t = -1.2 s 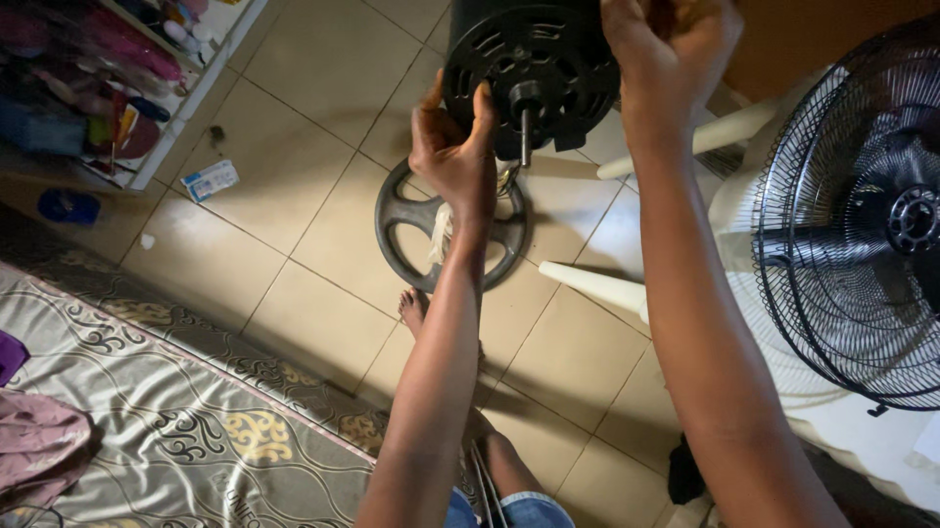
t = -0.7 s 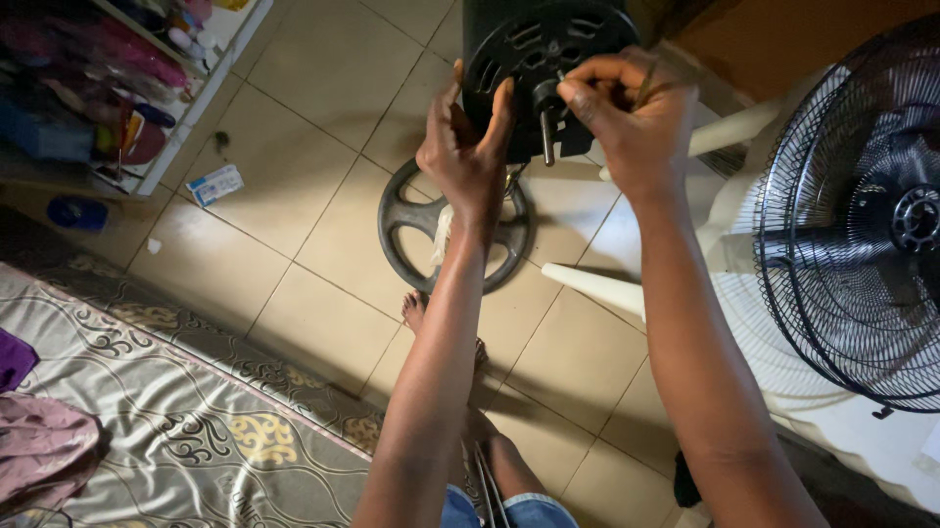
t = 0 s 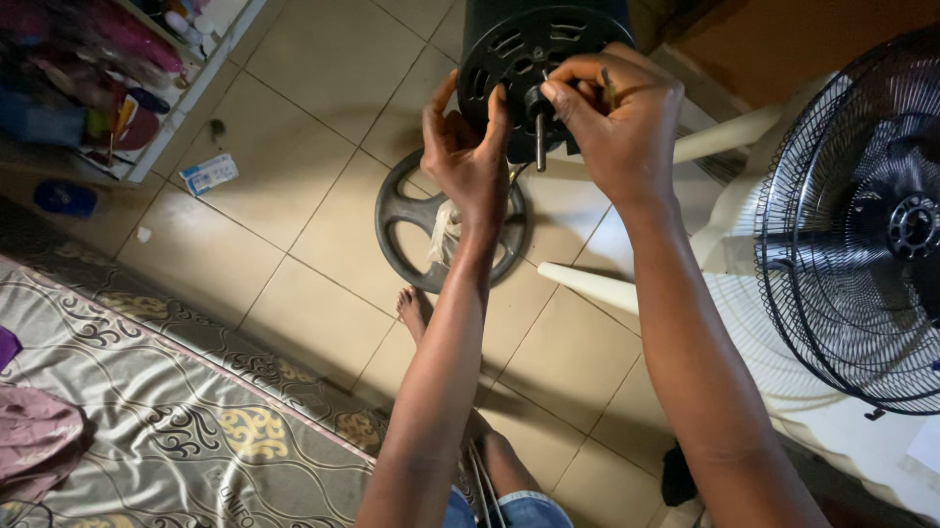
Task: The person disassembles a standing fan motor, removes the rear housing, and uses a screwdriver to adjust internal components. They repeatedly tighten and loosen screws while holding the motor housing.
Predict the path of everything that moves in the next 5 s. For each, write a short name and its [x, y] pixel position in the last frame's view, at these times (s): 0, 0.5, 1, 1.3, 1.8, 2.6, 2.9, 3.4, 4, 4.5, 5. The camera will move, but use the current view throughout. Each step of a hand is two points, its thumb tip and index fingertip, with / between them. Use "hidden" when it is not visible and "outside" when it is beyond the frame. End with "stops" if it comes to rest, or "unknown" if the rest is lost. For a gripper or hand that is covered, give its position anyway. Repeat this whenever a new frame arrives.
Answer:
black fan motor with round vented cover: [540, 70] [548, 77] [556, 73] [557, 71] [560, 65] [561, 73] [563, 74] [565, 77] stops
small yellowish screwdriver: [608, 91] [596, 93] [610, 76] [602, 86] [609, 74] [616, 87] [642, 132] [589, 137] [587, 128] stops
small silver screw: [545, 75] [545, 81] [558, 66] hidden hidden [560, 74] [560, 77] [565, 81] [568, 83] stops
left hand: [498, 97]/[455, 73] [502, 100]/[462, 81] [511, 97]/[471, 76] [515, 93]/[474, 74] [514, 92]/[475, 73] [516, 95]/[478, 77] [517, 98]/[481, 80] [521, 101]/[483, 82] [524, 103]/[485, 86] [526, 105]/[486, 89] [523, 110]/[488, 101]
right hand: [546, 84]/[557, 83] [549, 91]/[559, 85] [554, 73]/[574, 76] [553, 74]/[572, 80] [553, 68]/[573, 83] [563, 84]/[576, 85] [629, 133]/[623, 93] [588, 155]/[590, 131] [585, 151]/[594, 123] [593, 142]/[598, 132] [599, 140]/[605, 131]

